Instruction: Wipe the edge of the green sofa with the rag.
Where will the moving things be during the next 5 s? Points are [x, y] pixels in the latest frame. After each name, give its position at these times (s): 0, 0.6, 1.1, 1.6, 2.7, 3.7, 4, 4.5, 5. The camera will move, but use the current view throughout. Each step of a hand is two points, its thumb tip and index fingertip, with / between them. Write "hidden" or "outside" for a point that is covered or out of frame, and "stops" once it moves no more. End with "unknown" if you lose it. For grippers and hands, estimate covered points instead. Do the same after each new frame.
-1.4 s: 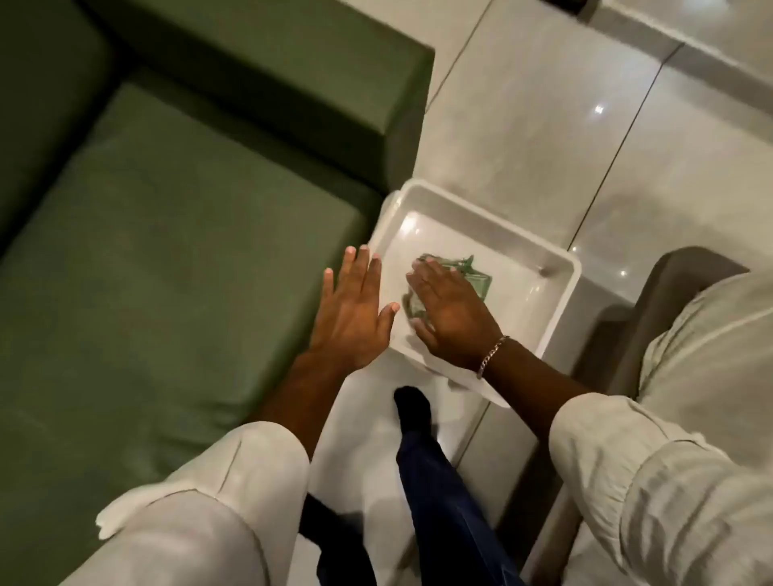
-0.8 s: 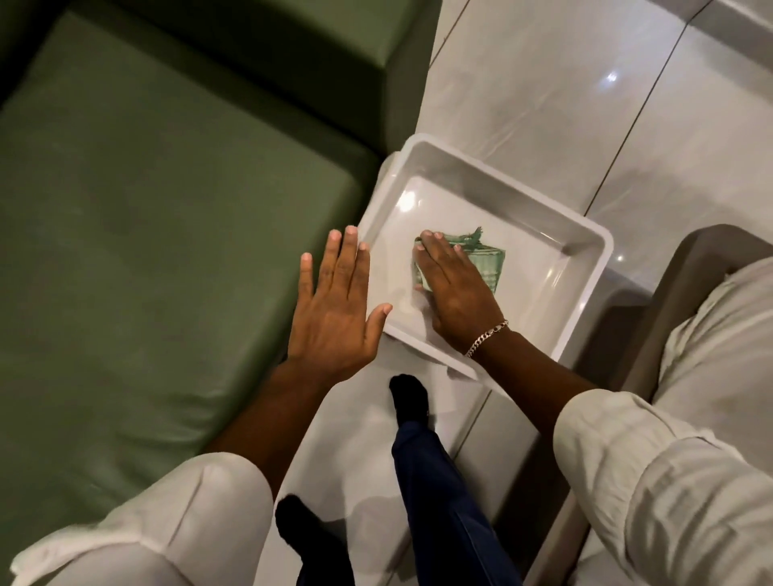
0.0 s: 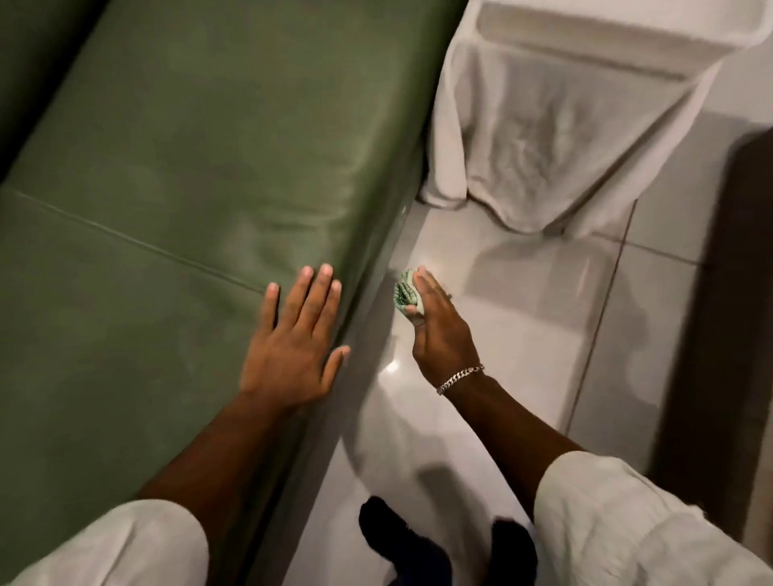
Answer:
green checked rag: [409, 294] [356, 374] [365, 373] [376, 349] [387, 307] [406, 255] [413, 244] [428, 207] [413, 235]
left hand: [343, 346]/[330, 283] [344, 339]/[337, 278] [347, 338]/[341, 278] [346, 339]/[339, 279] [374, 286]/[372, 219] [387, 242]/[399, 184] [395, 230]/[406, 173] [412, 218]/[420, 160] [441, 188]/[435, 138]
right hand: [414, 307]/[414, 273] [321, 381]/[351, 341] [325, 376]/[352, 340] [346, 348]/[369, 318] [352, 307]/[375, 273] [377, 255]/[394, 226] [381, 249]/[399, 219] [409, 193]/[423, 175] [415, 227]/[419, 203]

